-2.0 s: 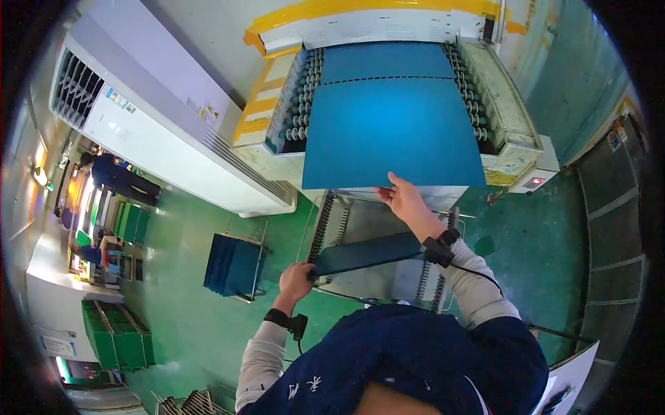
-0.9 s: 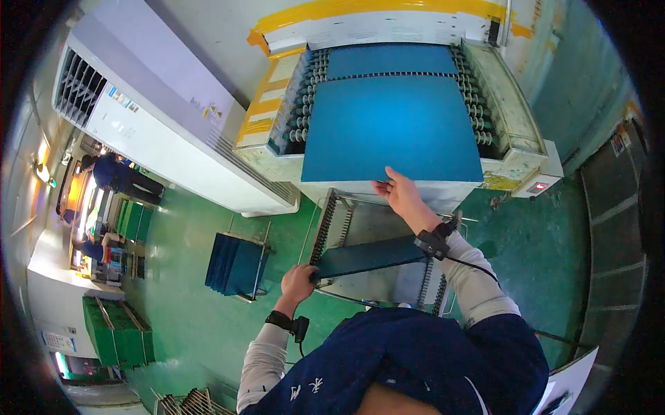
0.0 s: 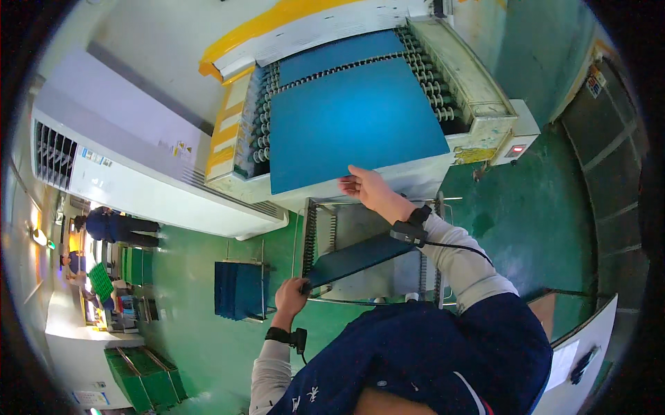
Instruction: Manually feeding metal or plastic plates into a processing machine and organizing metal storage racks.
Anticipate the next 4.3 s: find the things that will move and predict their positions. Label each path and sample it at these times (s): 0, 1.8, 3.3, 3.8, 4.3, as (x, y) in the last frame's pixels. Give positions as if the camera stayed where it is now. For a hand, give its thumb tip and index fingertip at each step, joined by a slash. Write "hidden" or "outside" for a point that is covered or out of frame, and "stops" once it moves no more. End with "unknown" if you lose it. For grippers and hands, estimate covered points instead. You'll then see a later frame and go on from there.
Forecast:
stack of blue plates: (359, 257) (372, 247) stops
right hand: (351, 165)/(347, 173) (513, 163)/(506, 168) stops

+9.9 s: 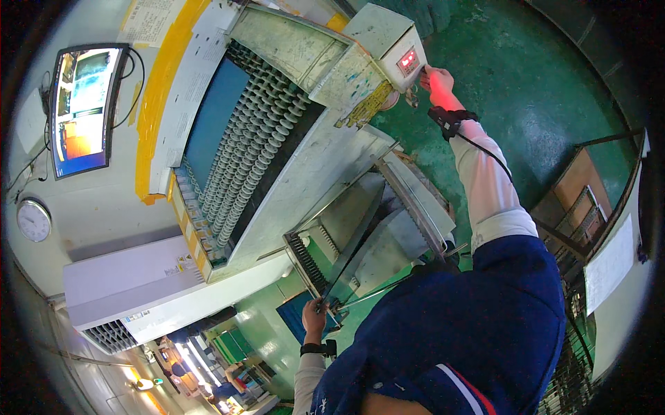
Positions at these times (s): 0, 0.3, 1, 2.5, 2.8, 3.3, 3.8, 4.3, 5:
stack of blue plates: (353, 241) (354, 241) (353, 241) (355, 238) (349, 251) (338, 274) (325, 292) (328, 291) (319, 300)
left hand: (328, 305)/(322, 300) (328, 305)/(321, 300) (328, 305)/(322, 300) (329, 294)/(322, 291) (334, 297)/(330, 293) (339, 297)/(334, 293) (328, 316)/(319, 319) (328, 321)/(318, 324) (329, 317)/(317, 319)
right hand: (424, 64)/(425, 68) (424, 64)/(426, 68) (424, 64)/(425, 68) (401, 118)/(403, 126) (356, 179)/(359, 174) (343, 276)/(345, 263) (338, 280)/(337, 268) (347, 284)/(346, 273) (328, 298)/(328, 293)

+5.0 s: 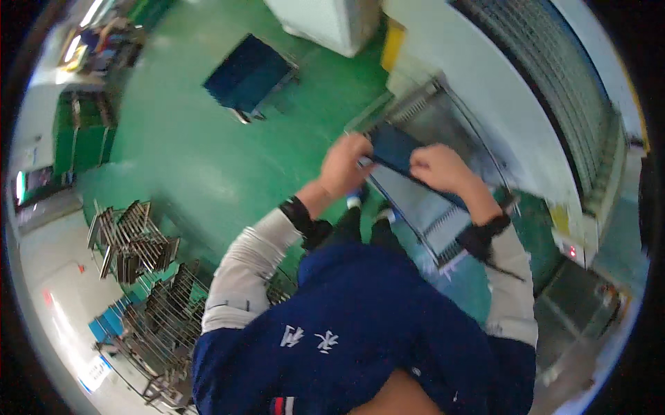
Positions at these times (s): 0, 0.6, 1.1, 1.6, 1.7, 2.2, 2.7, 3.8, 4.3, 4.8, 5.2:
stack of blue plates: (405, 156) (401, 156) (401, 155) (412, 160) (415, 162) (414, 160) (410, 162) (440, 169) (434, 164) (443, 171) (435, 166)
left hand: (372, 167)/(368, 152) (381, 164)/(375, 151) (379, 161)/(378, 148) (382, 158)/(386, 143) (383, 157)/(387, 143) (381, 158)/(385, 146) (387, 160)/(382, 141) (391, 120)/(387, 120) (387, 125)/(380, 121) (384, 117)/(378, 116) (386, 114)/(377, 111)
right hand: (416, 172)/(418, 167) (414, 164)/(413, 160) (418, 160)/(414, 155) (420, 156)/(413, 143) (421, 156)/(418, 144) (423, 161)/(430, 158) (426, 171)/(433, 170) (457, 161)/(458, 158) (457, 158)/(461, 157) (457, 148)/(460, 146) (455, 151)/(459, 151)

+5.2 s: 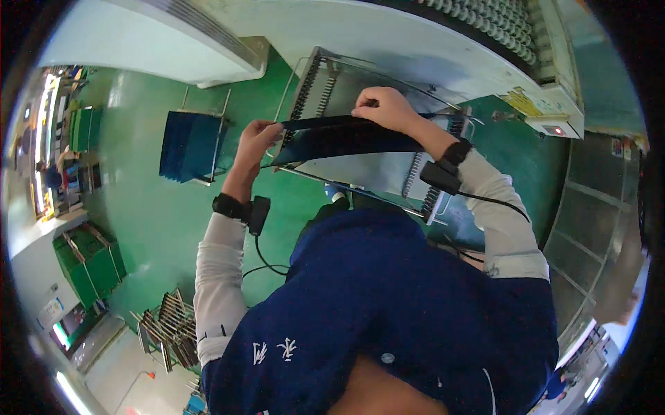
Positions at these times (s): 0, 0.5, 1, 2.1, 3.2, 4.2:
blue plate: hidden hidden hidden (327, 113) outside outside
stack of blue plates: (348, 138) (344, 143) (334, 142) (360, 140) (373, 136) (371, 138)
left hand: (277, 124)/(274, 124) (284, 140)/(277, 133) (285, 145)/(277, 136) (290, 144)/(286, 138) (283, 149)/(281, 143) (281, 155)/(277, 149)
right hand: (355, 114)/(362, 110) (359, 127)/(367, 122) (346, 138)/(359, 132) (399, 96)/(405, 87) outside outside

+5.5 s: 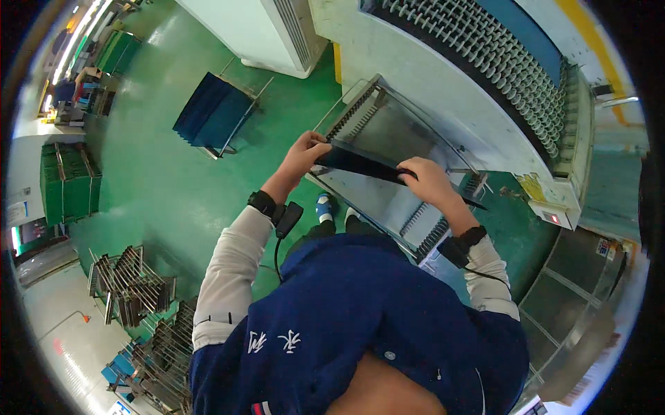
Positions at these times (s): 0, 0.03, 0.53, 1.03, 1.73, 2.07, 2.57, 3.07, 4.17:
blue plate: hidden hidden (370, 163) (460, 108) (503, 78) (500, 70) (503, 65) (513, 93) (513, 93)
stack of blue plates: (374, 166) (374, 167) (383, 170) (391, 172) (398, 171) (399, 172) (397, 173) (399, 175) (370, 162)
left hand: (329, 145)/(325, 142) (329, 145)/(326, 142) (336, 147)/(327, 134) (333, 149)/(327, 134) (327, 150)/(325, 139) (323, 152)/(321, 141) (322, 153)/(321, 145) (315, 157)/(316, 151) (318, 160)/(316, 140)
right hand: (401, 177)/(402, 169) (402, 176)/(403, 168) (413, 161)/(415, 157) (527, 153)/(532, 142) (517, 136)/(516, 134) (493, 125)/(487, 128) (493, 111)/(481, 115) (480, 117)/(469, 121) (391, 168)/(396, 164)

